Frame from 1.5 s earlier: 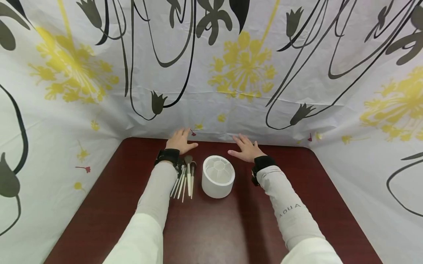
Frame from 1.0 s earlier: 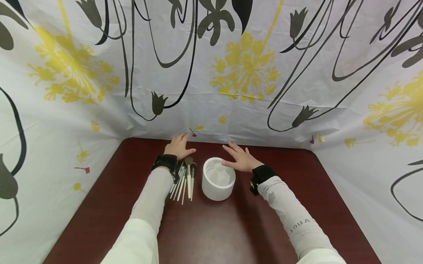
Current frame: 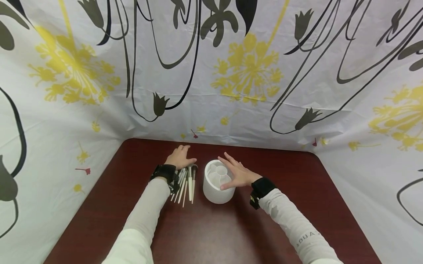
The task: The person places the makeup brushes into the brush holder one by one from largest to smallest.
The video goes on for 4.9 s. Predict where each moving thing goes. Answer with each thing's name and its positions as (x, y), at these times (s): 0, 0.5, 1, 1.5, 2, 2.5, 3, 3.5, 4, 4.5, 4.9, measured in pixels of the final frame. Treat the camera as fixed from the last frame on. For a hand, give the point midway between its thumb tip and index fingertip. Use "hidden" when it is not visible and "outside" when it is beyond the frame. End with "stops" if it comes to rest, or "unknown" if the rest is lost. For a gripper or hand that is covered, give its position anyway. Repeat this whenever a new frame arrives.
left hand: (194, 153) (197, 159) (196, 164) (194, 166) (194, 167) (193, 168) (193, 169) (192, 170) (194, 173) stops

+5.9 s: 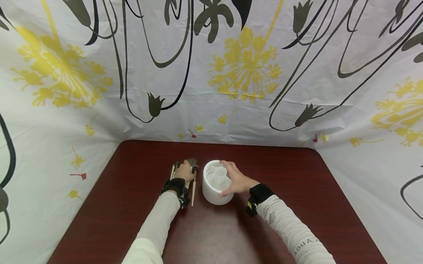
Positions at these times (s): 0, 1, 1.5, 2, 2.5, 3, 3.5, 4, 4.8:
large fluffy makeup brush: (188, 181) (185, 174) (188, 171) (190, 165) (197, 155) (201, 148) (207, 148) (211, 150) (213, 156)
left hand: (192, 170) (189, 166) (192, 162) (194, 156) (200, 145) (203, 141) (209, 141) (211, 140) (212, 145)

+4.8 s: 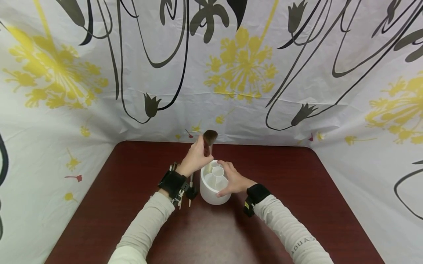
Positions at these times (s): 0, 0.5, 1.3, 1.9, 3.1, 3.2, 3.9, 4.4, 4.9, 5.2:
large fluffy makeup brush: (210, 156) (208, 159) (207, 163) (208, 167) (209, 163) stops
left hand: (209, 145) (209, 148) (210, 159) (211, 163) (199, 157) (197, 158) (194, 166) (193, 174) stops

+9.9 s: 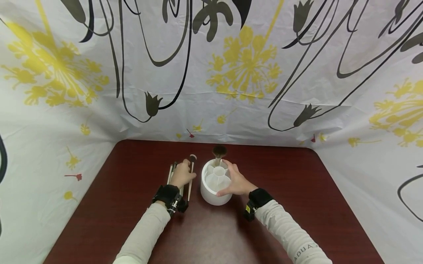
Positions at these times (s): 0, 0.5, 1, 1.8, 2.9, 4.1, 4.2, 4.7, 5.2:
medium angled makeup brush: (191, 177) (192, 174) (194, 168) (201, 157) (205, 156) (208, 163) stops
left hand: (194, 169) (195, 167) (197, 160) (202, 149) (206, 151) (208, 160) (207, 161) stops

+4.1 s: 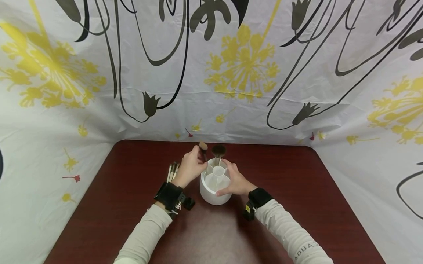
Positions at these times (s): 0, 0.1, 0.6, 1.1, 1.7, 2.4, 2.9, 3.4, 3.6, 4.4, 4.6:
left hand: (206, 160) (206, 161) (208, 162) (208, 163) (207, 165) (196, 156) (175, 158) (173, 169) (173, 169) stops

